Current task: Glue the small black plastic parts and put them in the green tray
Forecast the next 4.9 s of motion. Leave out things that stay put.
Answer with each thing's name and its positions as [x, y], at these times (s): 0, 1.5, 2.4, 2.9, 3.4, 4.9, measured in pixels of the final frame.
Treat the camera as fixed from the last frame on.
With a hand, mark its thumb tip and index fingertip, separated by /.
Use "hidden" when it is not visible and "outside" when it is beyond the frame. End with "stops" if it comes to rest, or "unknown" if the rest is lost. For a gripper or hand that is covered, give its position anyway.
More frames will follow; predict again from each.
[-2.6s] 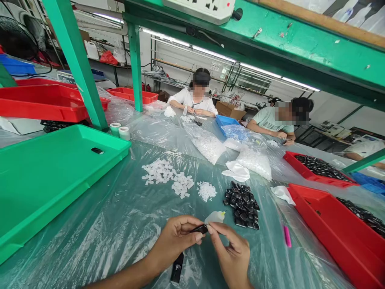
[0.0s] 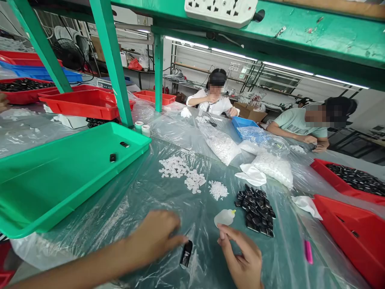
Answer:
small black plastic part: [186, 254] [198, 212] [196, 211] [196, 210] [195, 207] [196, 214]
translucent glue bottle with yellow tip: [224, 218] [224, 218] [223, 218] [236, 215] [233, 218] [236, 223]
left hand: [186, 235]/[178, 232] [200, 218]/[208, 209] [201, 215]/[203, 209] [200, 214]/[204, 206] [199, 213]/[203, 203] [200, 217]/[207, 206]
right hand: [224, 236]/[219, 228] [220, 228]/[213, 228] [225, 225]/[224, 210] [242, 216]/[230, 210] [242, 213]/[231, 211] [242, 223]/[234, 215]

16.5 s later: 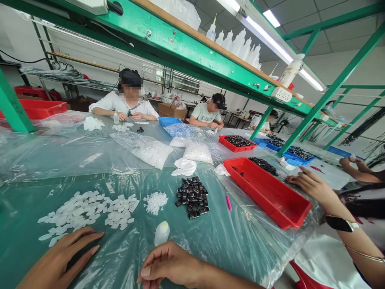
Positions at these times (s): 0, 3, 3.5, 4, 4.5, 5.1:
translucent glue bottle with yellow tip: [162, 234] [162, 234] [162, 234] [162, 234] [159, 241] [168, 220]
right hand: [143, 276]/[139, 280] [247, 189]/[247, 193] unknown

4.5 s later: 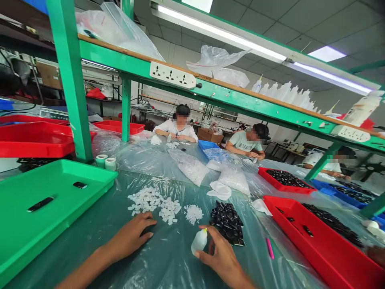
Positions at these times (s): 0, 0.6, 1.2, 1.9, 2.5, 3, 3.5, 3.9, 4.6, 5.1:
translucent glue bottle with yellow tip: [199, 242] [206, 230] [203, 228] [206, 231] [207, 242] [213, 250] [213, 252] [213, 252] [214, 253] [211, 251]
handful of black plastic parts: [225, 216] [225, 216] [225, 216] [225, 216] [225, 216] [225, 216] [230, 215] [227, 214] [217, 201] [154, 242]
left hand: [151, 233]/[158, 223] [174, 217]/[180, 208] [184, 212]/[188, 201] [153, 200]/[155, 191] [184, 217]/[186, 203] [198, 207]/[201, 201] [238, 234]/[237, 216] [227, 220]/[234, 218] [225, 205]/[224, 206] [151, 243]/[165, 233]
right hand: [199, 255]/[201, 231] [201, 233]/[206, 233] [201, 235]/[206, 232] [201, 238]/[204, 237] [206, 251]/[204, 243] [216, 266]/[210, 248] [217, 269]/[212, 255] [216, 269]/[211, 254] [217, 268]/[210, 254] [211, 262]/[206, 249]

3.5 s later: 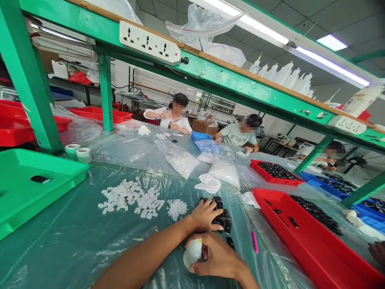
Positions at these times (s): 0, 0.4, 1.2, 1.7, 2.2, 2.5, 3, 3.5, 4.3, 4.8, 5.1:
translucent glue bottle with yellow tip: [192, 253] [193, 253] [193, 254] [190, 251] [189, 247] stops
handful of black plastic parts: [217, 210] [213, 209] [202, 197] [124, 245] [99, 265] [94, 258] [95, 250] stops
small black plastic part: hidden hidden hidden hidden hidden hidden [145, 239] [157, 252] [156, 239] [155, 244] [152, 247]
left hand: [223, 230]/[224, 211] [213, 216]/[220, 213] [210, 201]/[209, 201] [119, 246]/[138, 234] [94, 277]/[125, 237] [126, 251]/[130, 247] [159, 240]/[156, 240] [162, 243]/[158, 245] [157, 243]/[160, 229] [160, 251]/[166, 233] [159, 257]/[169, 251]
right hand: [194, 272]/[191, 256] [194, 272]/[190, 255] [195, 271]/[189, 256] [189, 264]/[185, 249] [187, 257]/[185, 239] [187, 260]/[185, 238] [199, 249]/[209, 251] [176, 271]/[182, 284] [202, 235]/[199, 231] [194, 239]/[195, 236] [195, 236]/[197, 237]

